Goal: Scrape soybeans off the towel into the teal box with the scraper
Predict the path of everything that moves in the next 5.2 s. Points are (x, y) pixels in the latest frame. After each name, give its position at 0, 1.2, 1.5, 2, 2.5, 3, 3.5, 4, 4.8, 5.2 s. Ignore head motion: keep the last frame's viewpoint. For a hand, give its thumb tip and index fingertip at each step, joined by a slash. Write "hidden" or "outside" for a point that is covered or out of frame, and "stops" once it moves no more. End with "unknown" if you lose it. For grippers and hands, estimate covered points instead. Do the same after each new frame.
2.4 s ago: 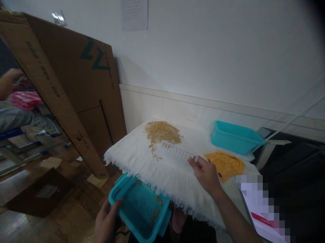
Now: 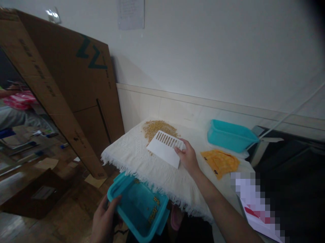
white slotted plastic scraper: (166, 148) (161, 150) (160, 152) (158, 154) (154, 163) (168, 143) (160, 143) (158, 146) (162, 152) (162, 147)
teal box with latch flaps: (139, 206) (133, 199) (133, 200) (131, 198) stops
left hand: (123, 192)/(120, 196) (117, 188)/(116, 194) (118, 188)/(115, 195) (115, 187)/(113, 194) (115, 187)/(113, 194) (114, 187)/(114, 193) (115, 188)/(114, 191) (114, 187)/(114, 190) stops
right hand: (174, 147)/(178, 140) (170, 149)/(173, 142) (168, 151)/(172, 143) (166, 152)/(169, 145) (163, 157)/(164, 149) (174, 143)/(179, 139) (167, 140)/(171, 136) (164, 142)/(169, 137) (169, 148)/(173, 143) (169, 145)/(173, 140)

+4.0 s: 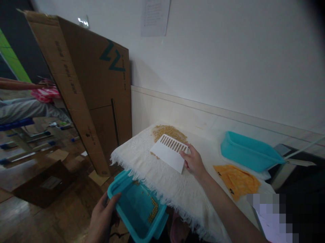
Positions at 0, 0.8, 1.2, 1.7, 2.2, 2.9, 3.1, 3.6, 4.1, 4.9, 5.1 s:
white slotted plastic scraper: (170, 153) (173, 160) (174, 155) (168, 157) (163, 157) (159, 163) (158, 166) (169, 151) (167, 155) (165, 158) (163, 157)
teal box with latch flaps: (138, 206) (138, 207) (137, 206) (134, 203) (133, 201) stops
left hand: (123, 191)/(121, 194) (123, 190)/(121, 194) (121, 189)/(120, 192) (119, 188)/(117, 191) (117, 188)/(115, 190) (119, 188)/(115, 194) (118, 188)/(115, 193) (119, 188)/(116, 192) (118, 188)/(116, 189) (116, 187)/(115, 192) (117, 187)/(115, 192)
right hand: (177, 150)/(181, 145) (183, 157)/(184, 152) (183, 154)/(186, 148) (177, 155)/(180, 149) (172, 155)/(175, 148) unknown

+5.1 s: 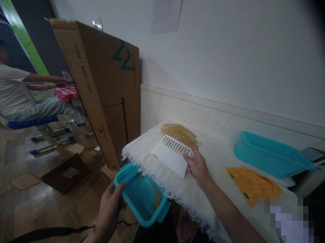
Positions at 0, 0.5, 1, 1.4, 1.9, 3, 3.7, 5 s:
white slotted plastic scraper: (172, 155) (165, 160) (175, 147) (167, 158) (192, 150) (187, 152) (186, 155) (169, 151)
right hand: (180, 152)/(184, 148) (175, 156)/(177, 149) (183, 147)/(186, 141) (175, 155)/(178, 149) (202, 151)/(205, 145) (201, 158)/(199, 152) (199, 160)/(197, 155) (181, 160)/(177, 153)

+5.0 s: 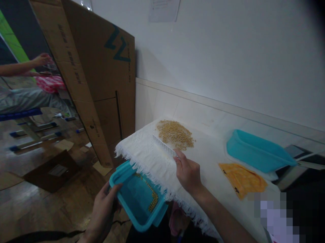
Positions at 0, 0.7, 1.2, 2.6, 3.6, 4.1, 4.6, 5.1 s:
white slotted plastic scraper: (165, 148) (175, 151) (177, 156) (168, 155) (161, 136) (161, 143) (170, 153) (159, 151)
teal box with latch flaps: hidden (139, 197) (139, 198) (143, 202) stops
right hand: (177, 157)/(173, 151) (190, 160)/(186, 154) (190, 167)/(187, 160) (177, 155)/(181, 152) (168, 137)/(173, 135) (169, 141)/(176, 142) (175, 167)/(172, 163) (160, 162)/(155, 155)

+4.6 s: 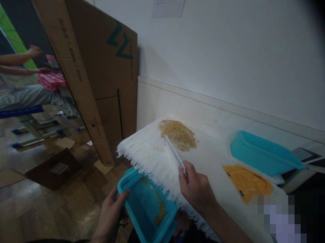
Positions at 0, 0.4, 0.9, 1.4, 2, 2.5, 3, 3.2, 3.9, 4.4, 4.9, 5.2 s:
white slotted plastic scraper: (175, 155) (163, 152) (166, 142) (157, 142) (170, 137) (174, 141) (192, 147) (196, 148) (217, 147) (209, 146) (202, 144) (200, 144)
teal box with latch flaps: (148, 205) (148, 204) (150, 204) (151, 205) (149, 204) (154, 207) (157, 210) stops
small batch of soybeans: hidden hidden hidden hidden hidden hidden hidden hidden (193, 143) (192, 146) (188, 147) (187, 148)
left hand: (132, 186)/(130, 185) (133, 186)/(131, 184) (133, 187)/(132, 185) (133, 189)/(131, 185) (132, 189)/(130, 186) (141, 190)/(136, 190) (145, 194)/(139, 192) (145, 194)/(140, 193) (144, 193)/(141, 196) (145, 193)/(139, 194) (145, 193)/(140, 193) (144, 193)/(139, 190)
right hand: (181, 169)/(177, 165) (164, 164)/(159, 156) (175, 150)/(176, 147) (166, 142)/(171, 139) (177, 138)/(184, 137) (183, 145)/(185, 142) (202, 151)/(203, 147) (208, 152)/(209, 148) (227, 152)/(230, 150) (220, 151)/(221, 148) (214, 150)/(214, 147) (213, 150)/(213, 147)

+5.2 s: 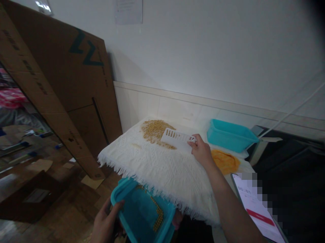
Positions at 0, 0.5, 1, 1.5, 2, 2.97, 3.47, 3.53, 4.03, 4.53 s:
white slotted plastic scraper: (178, 139) (175, 138) (171, 143) (170, 149) (168, 150) (166, 154) (167, 151) (172, 149) (175, 152) (196, 158)
teal box with latch flaps: (143, 211) (143, 210) (141, 209) (141, 210) (142, 210) (143, 210) (144, 211) (144, 210) (146, 212) (151, 215)
small batch of soybeans: (168, 145) (167, 147) (166, 149) (166, 153) (166, 156) (166, 157) stops
left hand: (126, 196)/(124, 196) (126, 196)/(124, 196) (124, 195)/(123, 195) (124, 196)/(123, 195) (125, 196)/(123, 195) (125, 196)/(123, 196) (126, 196)/(125, 196) (127, 196)/(125, 196) (130, 197)/(127, 198) (133, 199)/(132, 199)
right hand: (189, 142)/(189, 140) (182, 140)/(181, 134) (178, 143)/(174, 141) (181, 150)/(175, 149) (181, 150)/(175, 149) (178, 154)/(170, 155) (186, 153)/(177, 152) (189, 151)/(181, 150) (186, 157)/(182, 152) (200, 160)/(200, 163)

